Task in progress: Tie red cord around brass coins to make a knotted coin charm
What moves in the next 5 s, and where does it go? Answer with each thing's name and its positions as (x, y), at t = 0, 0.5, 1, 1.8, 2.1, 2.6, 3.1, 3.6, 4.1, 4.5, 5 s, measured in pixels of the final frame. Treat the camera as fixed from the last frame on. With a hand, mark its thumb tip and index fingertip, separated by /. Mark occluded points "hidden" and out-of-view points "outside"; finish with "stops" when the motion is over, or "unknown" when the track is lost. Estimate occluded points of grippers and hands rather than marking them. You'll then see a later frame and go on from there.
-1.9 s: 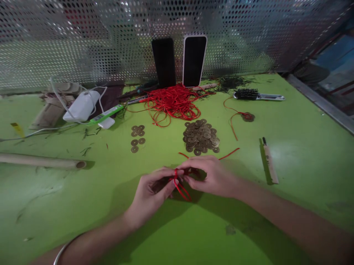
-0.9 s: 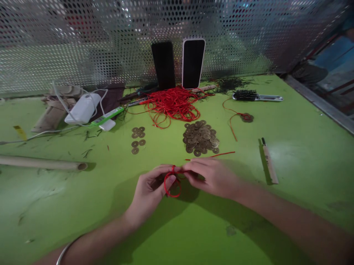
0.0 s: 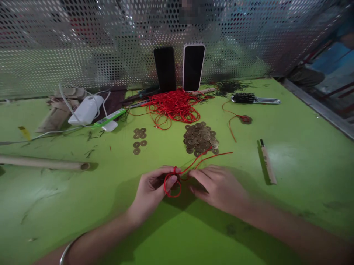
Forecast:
right hand: (192, 185)/(190, 179) (192, 183)/(189, 184) (186, 223)/(188, 218) (188, 206)/(187, 202) (197, 186)/(195, 186) (195, 234)/(190, 227) (190, 213)/(192, 210) (191, 206)/(189, 204) (192, 203)/(190, 203) (191, 201)/(188, 199) (195, 191)/(184, 183)

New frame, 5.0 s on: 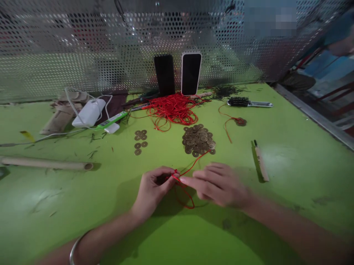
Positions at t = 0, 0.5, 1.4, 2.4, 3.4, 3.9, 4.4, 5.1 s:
right hand: (193, 187)/(183, 180) (183, 170)/(179, 169) (184, 168)/(181, 167) (184, 170)/(179, 169) (186, 165)/(178, 163) unknown

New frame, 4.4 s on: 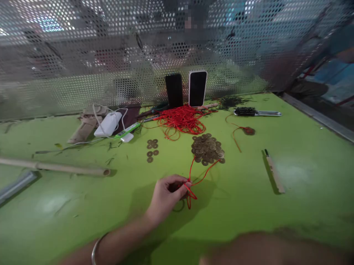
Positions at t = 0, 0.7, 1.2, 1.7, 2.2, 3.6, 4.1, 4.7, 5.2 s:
left hand: (192, 184)/(190, 186) (194, 189)/(194, 188) (195, 191)/(195, 190) (195, 192)/(197, 190) (194, 191)/(196, 189) (191, 184)/(191, 185) (191, 184)/(192, 183) (192, 185)/(192, 184) (193, 187)/(193, 185)
right hand: outside (197, 177)/(196, 175) (198, 177)/(196, 175) (197, 180)/(195, 180) (196, 182)/(191, 180) (196, 188)/(195, 192) (200, 186)/(196, 188) (197, 193)/(198, 196) (201, 192)/(198, 194)

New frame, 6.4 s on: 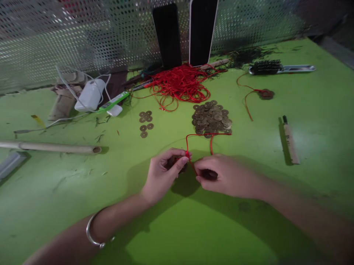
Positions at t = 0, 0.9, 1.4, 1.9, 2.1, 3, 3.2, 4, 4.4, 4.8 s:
red cord charm with brass coins: (185, 159) (189, 160) (190, 162) (187, 159) (188, 159) (188, 160) (188, 160) (189, 161) (196, 172) (196, 171)
left hand: (188, 159)/(189, 157) (191, 164)/(194, 160) (191, 166)/(195, 163) (190, 162)/(192, 157) (190, 162)/(192, 158) (189, 163)/(193, 159) (190, 163)/(194, 159) (190, 165)/(185, 153) (187, 178)/(191, 188) (188, 179)/(193, 157)
right hand: (202, 178)/(207, 185) (195, 156)/(193, 154) (197, 157)/(197, 157) (189, 170)/(193, 173) (190, 171)/(194, 174) (193, 170)/(195, 169) (198, 158)/(192, 155) (196, 163)/(196, 166) (194, 168)/(203, 180) (198, 170)/(204, 180)

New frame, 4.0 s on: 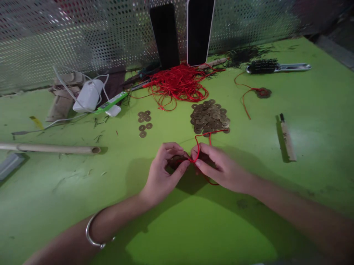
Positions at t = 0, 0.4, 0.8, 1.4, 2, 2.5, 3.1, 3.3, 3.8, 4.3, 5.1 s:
red cord charm with brass coins: (188, 160) (195, 170) (194, 169) (194, 170) (191, 165) (190, 165) (188, 163) (188, 164) (189, 165) (184, 162) (185, 163)
left hand: (188, 164)/(183, 152) (186, 177)/(190, 187) (186, 178)/(191, 156) (192, 165)/(193, 161) (197, 172)/(195, 160) (197, 171)/(193, 165) (197, 167)/(196, 167) (197, 168)/(194, 172) (197, 170)/(194, 174) (192, 165)/(194, 165) (185, 159)/(188, 156)
right hand: (195, 162)/(195, 165) (192, 167)/(201, 178) (197, 168)/(202, 178) (199, 164)/(204, 175) (199, 166)/(205, 174) (198, 166)/(202, 172) (197, 164)/(202, 168) (196, 164)/(203, 168) (201, 162)/(201, 165) (195, 176)/(199, 182) (228, 176)/(216, 186)

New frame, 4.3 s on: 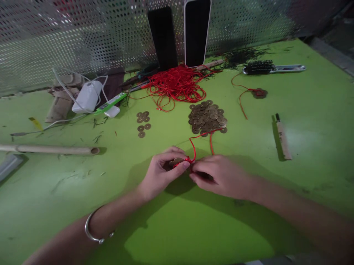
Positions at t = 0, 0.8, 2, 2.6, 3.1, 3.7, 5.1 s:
left hand: (190, 164)/(192, 164) (184, 159)/(187, 156) (181, 159)/(183, 159) (183, 160)/(184, 162) (184, 160)/(187, 160) (189, 160)/(188, 161) (193, 167)/(192, 169)
right hand: (193, 175)/(197, 181) (222, 173)/(211, 184) (196, 175)/(190, 155) (194, 178)/(186, 153) (195, 174)/(185, 156) (195, 169)/(185, 156) (198, 162)/(192, 162)

